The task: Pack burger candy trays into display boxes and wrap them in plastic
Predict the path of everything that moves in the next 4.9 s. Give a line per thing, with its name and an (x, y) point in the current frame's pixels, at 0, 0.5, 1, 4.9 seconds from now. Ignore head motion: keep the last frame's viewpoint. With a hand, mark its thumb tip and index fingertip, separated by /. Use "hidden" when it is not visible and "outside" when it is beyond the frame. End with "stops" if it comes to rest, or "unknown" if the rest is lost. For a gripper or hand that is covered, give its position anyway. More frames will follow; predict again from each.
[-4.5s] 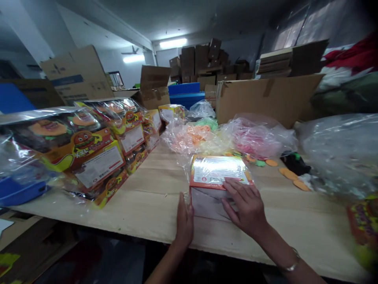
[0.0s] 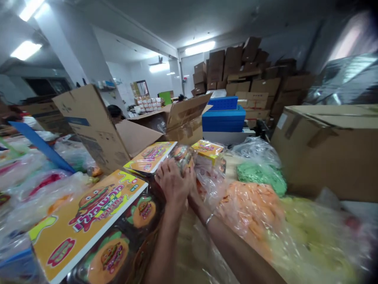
plastic-wrapped burger candy box: (162, 160) (166, 161) (162, 163) (188, 193)
left hand: (185, 169)/(174, 160) (192, 170)/(181, 156) (184, 172)/(171, 159) unknown

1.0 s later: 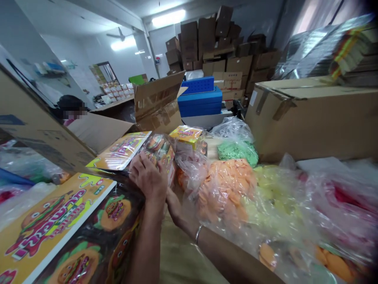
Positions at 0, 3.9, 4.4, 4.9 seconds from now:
plastic-wrapped burger candy box: (135, 158) (168, 183) (168, 183) hidden
right hand: (164, 189)/(157, 185) outside unknown

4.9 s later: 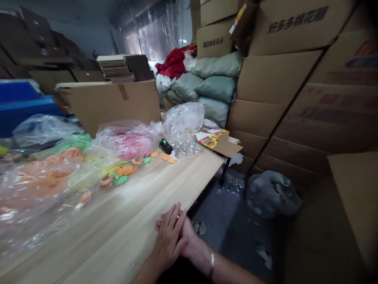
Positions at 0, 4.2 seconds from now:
empty burger-print display box: (217, 142) outside
left hand: (183, 239)/(184, 215) outside

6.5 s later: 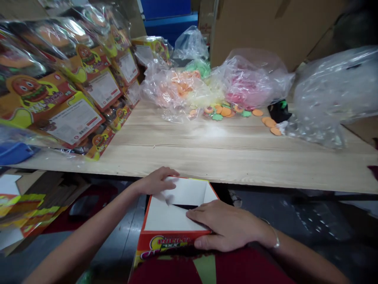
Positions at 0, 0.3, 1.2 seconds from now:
empty burger-print display box: (177, 221) (175, 218) (161, 151)
left hand: (175, 186)/(181, 177) (175, 196)/(178, 172) (76, 157)/(118, 145)

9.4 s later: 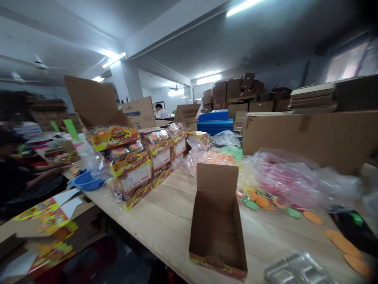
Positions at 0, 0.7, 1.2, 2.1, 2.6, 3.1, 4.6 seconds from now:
stack of clear plastic trays: (298, 271) outside outside outside outside outside outside
single clear plastic tray: hidden hidden hidden hidden outside (306, 256) (215, 229)

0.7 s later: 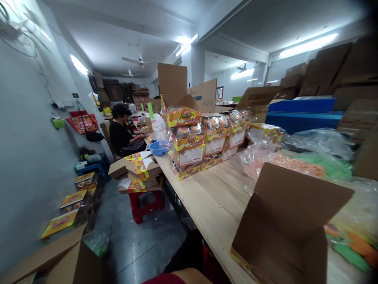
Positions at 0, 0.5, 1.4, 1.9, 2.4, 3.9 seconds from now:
single clear plastic tray: hidden hidden hidden hidden outside (272, 243)

